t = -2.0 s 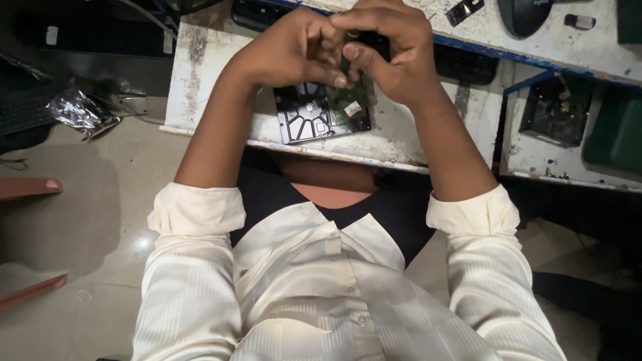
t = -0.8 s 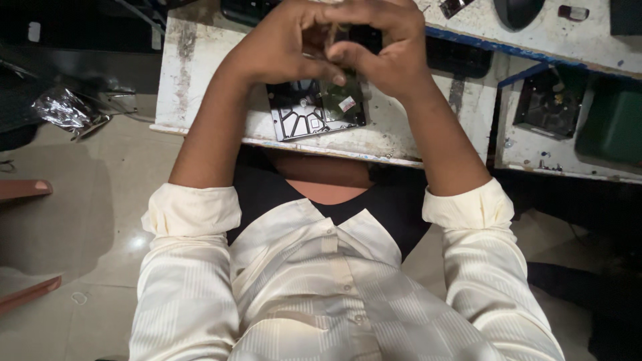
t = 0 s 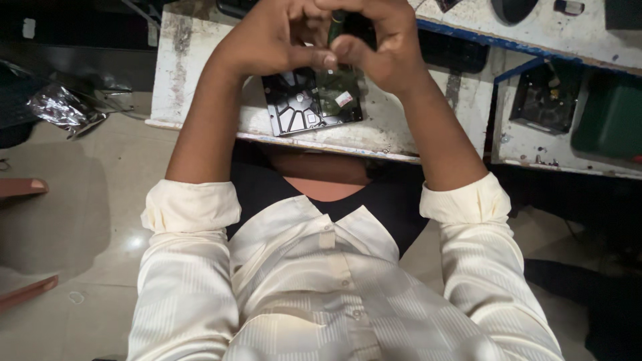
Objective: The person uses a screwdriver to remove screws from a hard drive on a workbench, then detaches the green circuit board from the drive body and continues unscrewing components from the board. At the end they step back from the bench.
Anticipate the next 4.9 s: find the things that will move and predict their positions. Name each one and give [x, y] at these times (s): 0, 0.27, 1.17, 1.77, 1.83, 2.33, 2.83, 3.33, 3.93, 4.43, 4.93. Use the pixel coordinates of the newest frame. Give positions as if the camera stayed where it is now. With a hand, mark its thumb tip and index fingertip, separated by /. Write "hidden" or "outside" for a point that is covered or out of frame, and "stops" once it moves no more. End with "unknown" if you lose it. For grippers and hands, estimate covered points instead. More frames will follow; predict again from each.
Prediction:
black and green screwdriver: [334, 36] [329, 58] [335, 30] [366, 26] [369, 26] [389, 24] [354, 49] [351, 51] [344, 54] [366, 64] [380, 80]
left hand: [330, 64]/[327, 42] [311, 91]/[321, 63] [316, 87]/[316, 79] [340, 95]/[363, 78] [346, 100]/[366, 88] [345, 80]/[360, 75] [338, 65]/[339, 53] [334, 63]/[333, 52] [329, 65]/[330, 49] [340, 61]/[341, 56] [340, 62]/[341, 56]
right hand: [344, 28]/[335, 16] [342, 48]/[341, 49] [336, 24]/outside unknown

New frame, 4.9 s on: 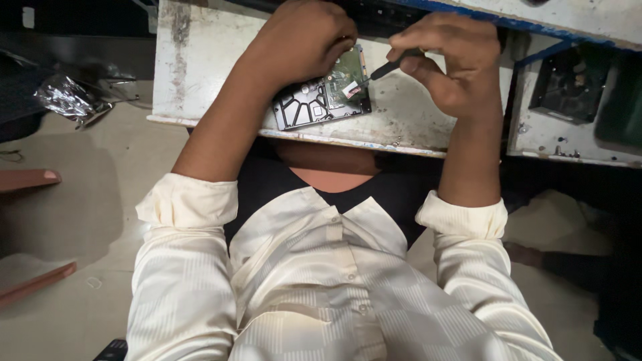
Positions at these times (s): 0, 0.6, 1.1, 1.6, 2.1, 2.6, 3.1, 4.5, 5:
black and green screwdriver: [389, 67] [388, 71] [377, 56] [374, 56] stops
left hand: [347, 46]/[348, 41] [349, 47]/[344, 43] [348, 47]/[346, 39] [352, 49]/[354, 37] [363, 69]/[371, 52] [364, 78]/[361, 52] [366, 80]/[356, 58] [361, 81]/[361, 65] [362, 75]/[358, 59]
right hand: [396, 59]/[397, 42] [399, 64]/[398, 47] [357, 80]/[393, 28] [363, 71]/[382, 30] [372, 72]/[371, 24] [366, 63]/[374, 24] [363, 64]/[373, 26] [365, 62]/[366, 20] [367, 62]/[367, 20]

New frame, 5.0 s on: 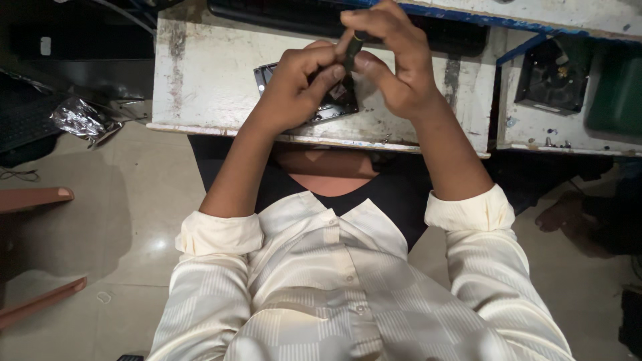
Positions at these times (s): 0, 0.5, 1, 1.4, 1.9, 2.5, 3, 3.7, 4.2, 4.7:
black and green screwdriver: [351, 54] [348, 60] [350, 55] [370, 36] [381, 35] [395, 30] [370, 45] [365, 48] [362, 53] [361, 48]
left hand: [348, 77]/[343, 63] [337, 70]/[347, 49] [335, 66]/[331, 47] [323, 84]/[336, 59] [348, 97]/[344, 83] [360, 108]/[362, 96] [328, 66]/[339, 55] stops
right hand: [350, 64]/[345, 23] [353, 61]/[348, 23] [350, 53]/[350, 12] [376, 35]/outside [393, 29]/outside [409, 4]/outside [372, 30]/outside [357, 45]/[367, 5] [354, 48]/[362, 10] [348, 61]/[358, 20]

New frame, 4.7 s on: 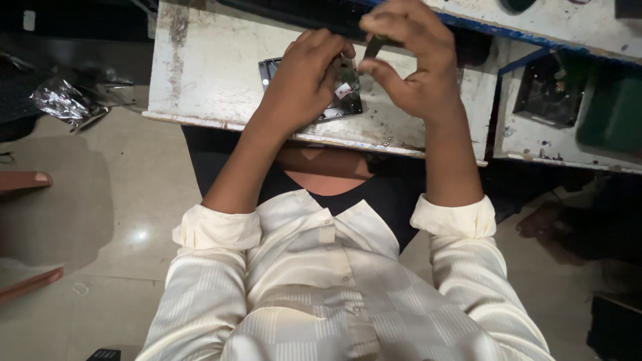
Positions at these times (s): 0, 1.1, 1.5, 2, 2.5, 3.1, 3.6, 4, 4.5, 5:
black and green screwdriver: [371, 50] [379, 55] [355, 42] [361, 49] [371, 47] [378, 60] [374, 58] [365, 59] [366, 52] [357, 46]
left hand: [336, 64]/[348, 55] [332, 69]/[347, 49] [345, 71]/[361, 59] [350, 72]/[355, 68] [363, 67]/[376, 58] [364, 75]/[372, 54] [365, 78]/[370, 60] [357, 73]/[362, 61] [359, 72]/[359, 53] [359, 71]/[353, 54]
right hand: [356, 62]/[371, 22] [427, 40]/[393, 57] [355, 30]/[340, 22] [365, 43]/[371, 17] [382, 39]/[383, 20] [394, 56]/[393, 46] [388, 64]/[389, 39] [365, 58]/[369, 34] [378, 56]/[364, 33] [362, 41]/[351, 15]

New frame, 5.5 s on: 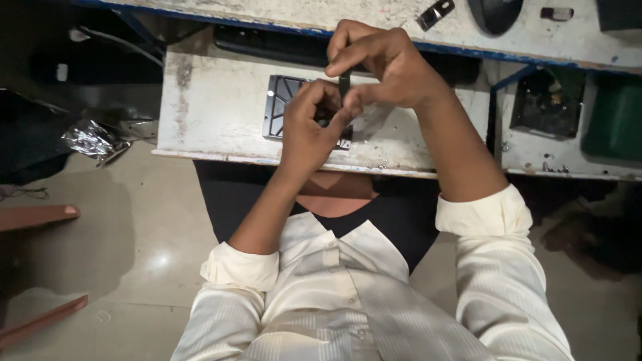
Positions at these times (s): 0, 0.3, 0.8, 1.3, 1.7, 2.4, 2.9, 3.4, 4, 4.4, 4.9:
black and green screwdriver: [344, 85] [347, 86] [348, 93] [349, 93] [349, 77] [390, 42] [389, 43] [384, 47] [323, 77] [323, 82] [317, 100]
left hand: [354, 109]/[339, 103] [354, 107]/[350, 100] [357, 112]/[338, 109] [365, 112]/[342, 107] [320, 90]/[317, 82] [343, 127]/[353, 106] [333, 138]/[354, 128] [361, 138]/[375, 133] [297, 98]/[305, 90] [302, 99]/[307, 93] [314, 100]/[316, 91]
right hand: [346, 100]/[332, 74] [359, 98]/[343, 74] [357, 104]/[343, 84] [358, 92]/[341, 79] [359, 61]/[343, 56] outside/[382, 26] outside/[380, 33] [387, 6]/[371, 29] [318, 78]/[318, 48] [315, 85]/[317, 52] [313, 93]/[309, 78]

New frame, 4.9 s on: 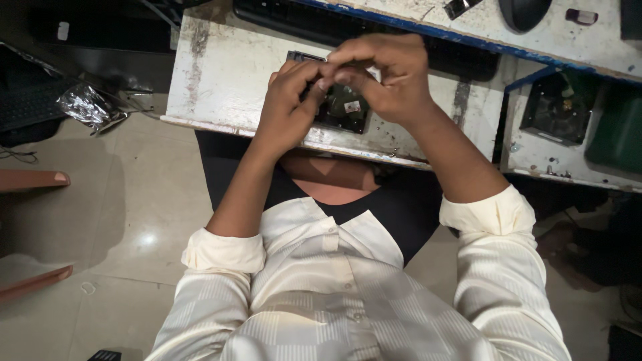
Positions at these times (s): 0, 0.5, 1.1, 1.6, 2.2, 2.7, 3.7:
left hand: [329, 82]/[332, 73] [330, 90]/[339, 74] [333, 94]/[329, 87] [339, 104]/[332, 83] [334, 94]/[341, 80] [338, 95]/[330, 86] [337, 95]/[330, 80]
right hand: [333, 72]/[331, 57] [341, 71]/[331, 41] [338, 90]/[331, 63] [331, 93]/[326, 69] [343, 70]/[329, 51] [341, 80]/[330, 53] [335, 86]/[329, 59]

